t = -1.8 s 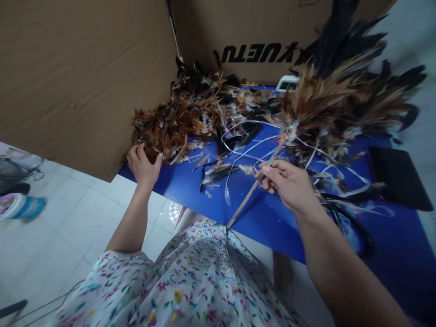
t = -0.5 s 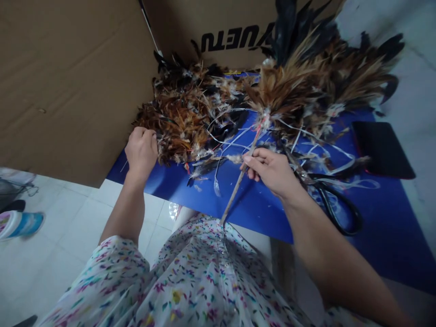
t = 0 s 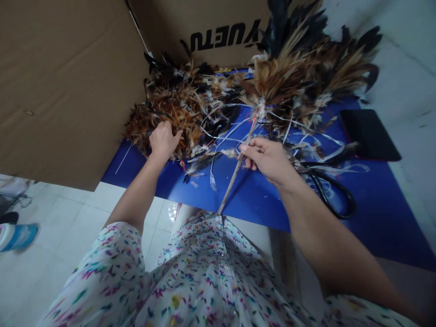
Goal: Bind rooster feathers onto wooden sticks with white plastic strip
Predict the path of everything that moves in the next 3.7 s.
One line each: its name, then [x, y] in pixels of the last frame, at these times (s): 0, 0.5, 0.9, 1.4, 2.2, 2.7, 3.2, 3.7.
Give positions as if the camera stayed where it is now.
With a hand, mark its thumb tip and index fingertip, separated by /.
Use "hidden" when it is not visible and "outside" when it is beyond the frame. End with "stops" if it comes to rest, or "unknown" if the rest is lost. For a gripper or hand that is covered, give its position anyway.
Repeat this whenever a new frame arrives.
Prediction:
wooden stick with bound rooster feathers: [259, 109] [260, 106] [253, 105] [248, 109] [239, 117] [238, 120] [239, 124] [237, 124]
small brown feather tuft: [170, 124] [153, 81] [215, 102] [227, 102] [230, 107] hidden hidden hidden
left hand: [180, 132]/[173, 129] [157, 92]/[156, 99] [218, 104]/[210, 111] [230, 109]/[216, 109] [238, 122]/[227, 119] [238, 126]/[227, 126] [235, 131]/[230, 131] [239, 129]/[228, 131]
right hand: [236, 146]/[245, 154] [237, 145]/[242, 151] [234, 148]/[233, 150] [232, 150]/[231, 152] [226, 158]/[226, 160] [224, 159]/[228, 163] [225, 159]/[230, 165] [231, 138]/[236, 145]

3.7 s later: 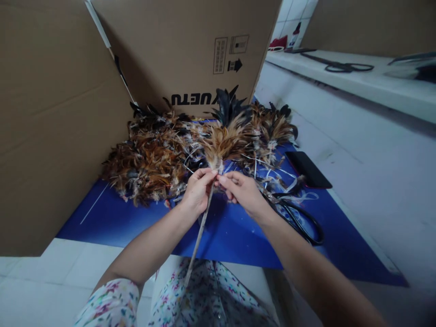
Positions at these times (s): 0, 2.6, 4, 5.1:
wooden stick with bound rooster feathers: [218, 166] [221, 183] [221, 182] [215, 172]
small brown feather tuft: hidden [176, 172] [174, 169] [205, 142]
left hand: [221, 171]/[211, 172] [221, 182]/[215, 181] [221, 180]/[218, 180] [217, 173]/[217, 177]
right hand: [215, 179]/[219, 184] [183, 176]/[180, 178] [178, 173]/[177, 173] [213, 143]/[219, 142]

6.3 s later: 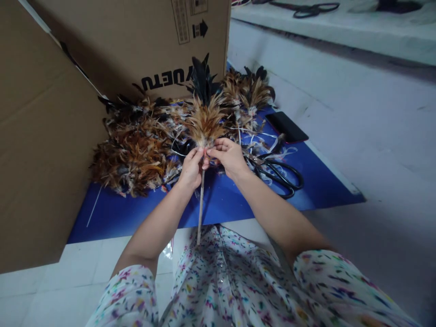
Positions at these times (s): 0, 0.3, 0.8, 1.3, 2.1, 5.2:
wooden stick with bound rooster feathers: [205, 144] [203, 142] [205, 144] [210, 146] [214, 151] [205, 150]
left hand: [205, 147]/[205, 151] [201, 147]/[203, 150] [207, 147]/[205, 151] [211, 148]/[209, 153] [219, 151]/[212, 157] [209, 158]/[205, 160]
right hand: [204, 150]/[211, 145] [209, 146]/[214, 147] [202, 152]/[214, 153] [204, 153]/[213, 153] [212, 148]/[217, 154] [162, 160]/[160, 159]

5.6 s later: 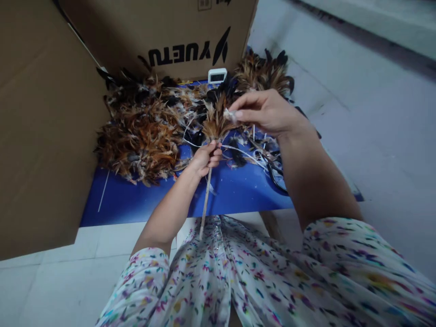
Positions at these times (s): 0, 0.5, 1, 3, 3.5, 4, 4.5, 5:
small brown feather with white fluff: [230, 115] [228, 146] [227, 143] hidden hidden hidden hidden hidden
tan feather with white base: hidden hidden hidden [156, 140] [220, 118] [236, 142] [234, 144] [232, 145]
left hand: [216, 141]/[220, 146] [222, 143]/[227, 150] [226, 143]/[227, 152] unknown
right hand: [228, 117]/[228, 115] [232, 144]/[227, 148] [228, 144]/[225, 143] [164, 145]/[167, 146] [222, 123]/[227, 122] [242, 144]/[243, 143] [243, 145]/[242, 144] [236, 147]/[239, 147]

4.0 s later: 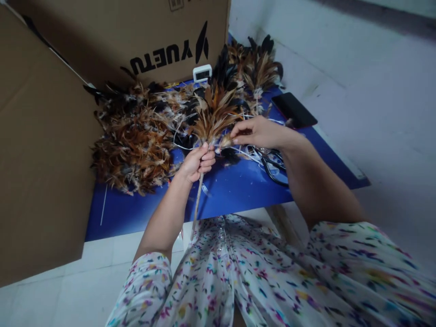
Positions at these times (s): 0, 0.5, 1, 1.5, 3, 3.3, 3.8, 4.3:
wooden stick with bound rooster feathers: [206, 144] [209, 146] [210, 147] [205, 143] [213, 147] [212, 146] [215, 145] [223, 143]
left hand: [210, 142]/[211, 150] [215, 143]/[214, 153] [216, 143]/[215, 153] [210, 139]/[210, 149] [220, 146]/[217, 157] [213, 150]/[209, 152] [210, 152]/[208, 154] [215, 153]/[211, 152]
right hand: [230, 143]/[231, 141] [232, 143]/[230, 142] [226, 145]/[228, 145] [230, 139]/[230, 143] [217, 146]/[220, 150] [218, 145]/[218, 148] [221, 149]/[223, 149] [208, 139]/[211, 141]

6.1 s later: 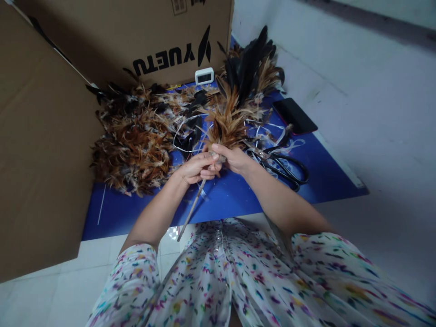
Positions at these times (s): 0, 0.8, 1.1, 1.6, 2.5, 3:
left hand: [222, 155]/[216, 164] [226, 155]/[219, 162] [214, 150]/[226, 160] [217, 152]/[218, 164] [218, 154]/[225, 162] [218, 149]/[225, 160]

